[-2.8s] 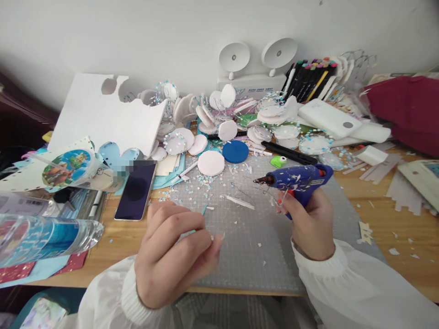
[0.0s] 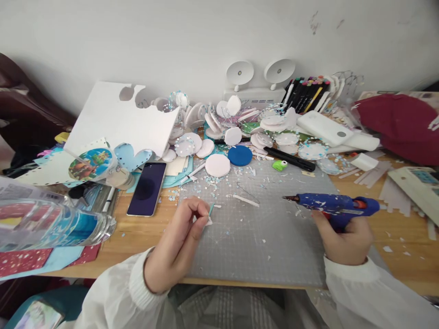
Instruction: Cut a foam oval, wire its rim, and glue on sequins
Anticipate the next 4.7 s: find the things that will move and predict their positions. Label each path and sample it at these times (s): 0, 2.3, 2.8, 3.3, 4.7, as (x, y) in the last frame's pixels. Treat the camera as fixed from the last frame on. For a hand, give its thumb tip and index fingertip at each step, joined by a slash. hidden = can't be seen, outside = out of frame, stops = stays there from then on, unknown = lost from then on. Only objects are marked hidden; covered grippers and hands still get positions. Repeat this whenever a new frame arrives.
blue hot glue gun: (336, 206) (354, 203) (334, 203) (330, 200) (330, 200)
teal tweezers: (209, 212) (209, 212) (202, 213) (199, 219) (268, 216)
left hand: (203, 219)/(210, 219) (145, 219)/(152, 228) (204, 215)/(206, 212) (203, 213)/(201, 219) (244, 207)/(236, 229)
right hand: (309, 210)/(325, 216) (327, 207)/(341, 215) (320, 208)/(336, 211) (321, 231)/(328, 231) (275, 224)/(262, 224)

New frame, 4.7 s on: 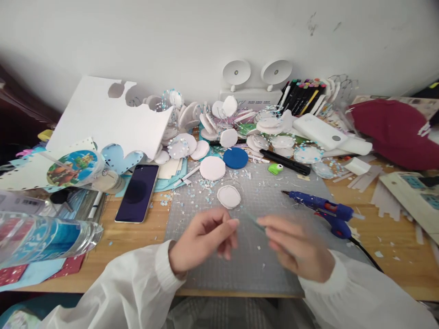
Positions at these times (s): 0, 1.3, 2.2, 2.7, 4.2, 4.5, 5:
teal tweezers: (264, 230) (273, 210) (273, 210) (273, 210) (270, 220) (271, 220) (291, 212)
left hand: (238, 218)/(230, 240) (225, 217)/(213, 216) (210, 219)/(202, 218) (215, 213)/(206, 218) (226, 185)/(233, 186) (219, 192)/(236, 188) (217, 212)/(224, 203)
right hand: (271, 236)/(257, 236) (259, 205)/(257, 203) (260, 204)/(256, 203) (259, 204)/(256, 203) (256, 213)/(257, 212) (258, 213)/(257, 214) (275, 204)/(288, 204)

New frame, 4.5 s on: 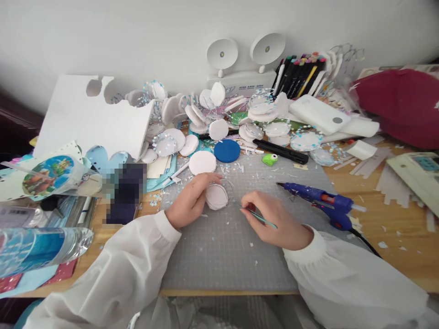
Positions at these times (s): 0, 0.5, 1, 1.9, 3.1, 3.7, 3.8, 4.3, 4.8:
teal tweezers: (261, 218) (280, 210) (257, 212) (258, 221) (258, 221) (258, 226) stops
left hand: (206, 191)/(223, 185) (202, 213)/(207, 203) (227, 225)/(228, 220) (223, 228)/(232, 247) (223, 234)/(231, 243) (221, 234)/(225, 245) (221, 235)/(226, 245) (222, 237)/(226, 248) (224, 239)/(225, 252)
right hand: (248, 210)/(246, 212) (263, 202)/(276, 201) (249, 205)/(258, 204) (249, 217)/(259, 214) (249, 214)/(260, 212) (248, 219)/(258, 217) stops

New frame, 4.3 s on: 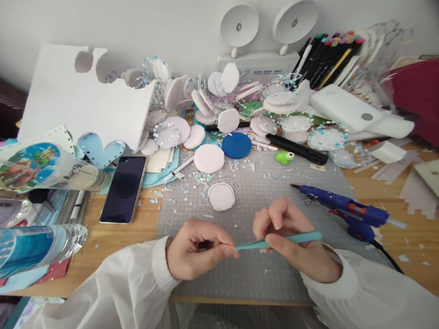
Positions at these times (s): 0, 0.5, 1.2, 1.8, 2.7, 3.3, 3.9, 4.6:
blue hot glue gun: (348, 207) (348, 207) (348, 207) (348, 207) (332, 189) (278, 206) (278, 207) (314, 195)
teal tweezers: (280, 241) (280, 242) (249, 248) (228, 290) (200, 251) stops
tiny pale blue sequin: hidden hidden (234, 224) (217, 229) (216, 213) (219, 217) stops
left hand: (235, 249)/(237, 260) (237, 252)/(236, 264) (254, 254)/(234, 291) (233, 254)/(231, 271) (215, 228)/(205, 246) (215, 229)/(204, 249) (214, 231)/(202, 249) (215, 230)/(206, 251)
right hand: (270, 234)/(281, 231) (268, 233)/(278, 230) (267, 277)/(268, 300) (289, 283)/(289, 298) (298, 200)/(321, 220) (266, 214)/(274, 225) (267, 214)/(276, 226) (285, 199)/(300, 212)

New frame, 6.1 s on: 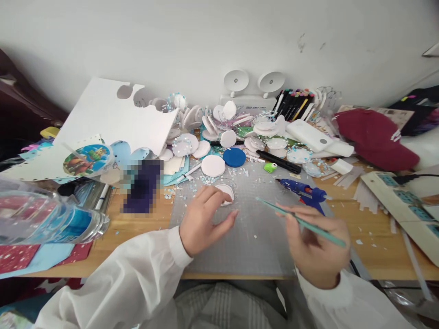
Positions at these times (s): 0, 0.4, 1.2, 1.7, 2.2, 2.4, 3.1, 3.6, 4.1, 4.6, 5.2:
teal tweezers: (303, 222) (277, 181) (254, 192) (253, 196) (255, 199) (252, 206) (267, 186) (250, 178) (258, 180) (256, 196) (256, 194)
white foam oval with wire rim: (224, 194) (222, 197) (222, 198) (222, 199) (221, 199) (221, 199) (220, 196) (213, 194) stops
tiny pale blue sequin: (257, 198) (247, 179) (229, 198) (229, 201) (229, 201) (229, 201) hidden hidden hidden hidden hidden
left hand: (236, 212)/(233, 205) (222, 205)/(221, 207) (221, 203)/(225, 200) (221, 204)/(225, 201) (220, 205)/(225, 201) (221, 205)/(226, 201) (218, 204)/(227, 201) (203, 194)/(217, 192) (213, 215)/(216, 207) (227, 211)/(231, 217) (226, 210)/(233, 218)
right hand: (284, 217)/(290, 219) (269, 180)/(279, 183) (249, 193)/(255, 194) (246, 199)/(251, 198) (247, 204)/(251, 197) (244, 209)/(243, 201) (259, 189)/(264, 186) (246, 179)/(246, 178) (252, 182)/(255, 182) (252, 200)/(254, 196) (252, 198)/(254, 195)

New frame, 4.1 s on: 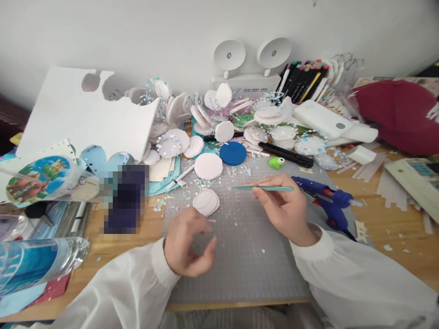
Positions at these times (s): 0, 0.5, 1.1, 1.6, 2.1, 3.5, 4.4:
teal tweezers: (264, 188) (265, 216) (264, 213) (271, 197) (269, 198) (269, 197) (230, 250)
tiny white sequin: hidden (226, 226) (226, 226) (236, 212) (236, 212) (232, 205) (221, 222)
left hand: (210, 238)/(212, 232) (226, 233)/(233, 238) (225, 230)/(235, 238) (227, 249)/(214, 245) (223, 246)/(211, 245) (224, 230)/(212, 244) (231, 239)/(230, 262)
right hand: (257, 190)/(261, 191) (259, 220)/(262, 218) (259, 216)/(263, 216) (270, 197)/(275, 197) (268, 197)/(274, 198) (266, 199)/(272, 197) (243, 265)/(229, 280)

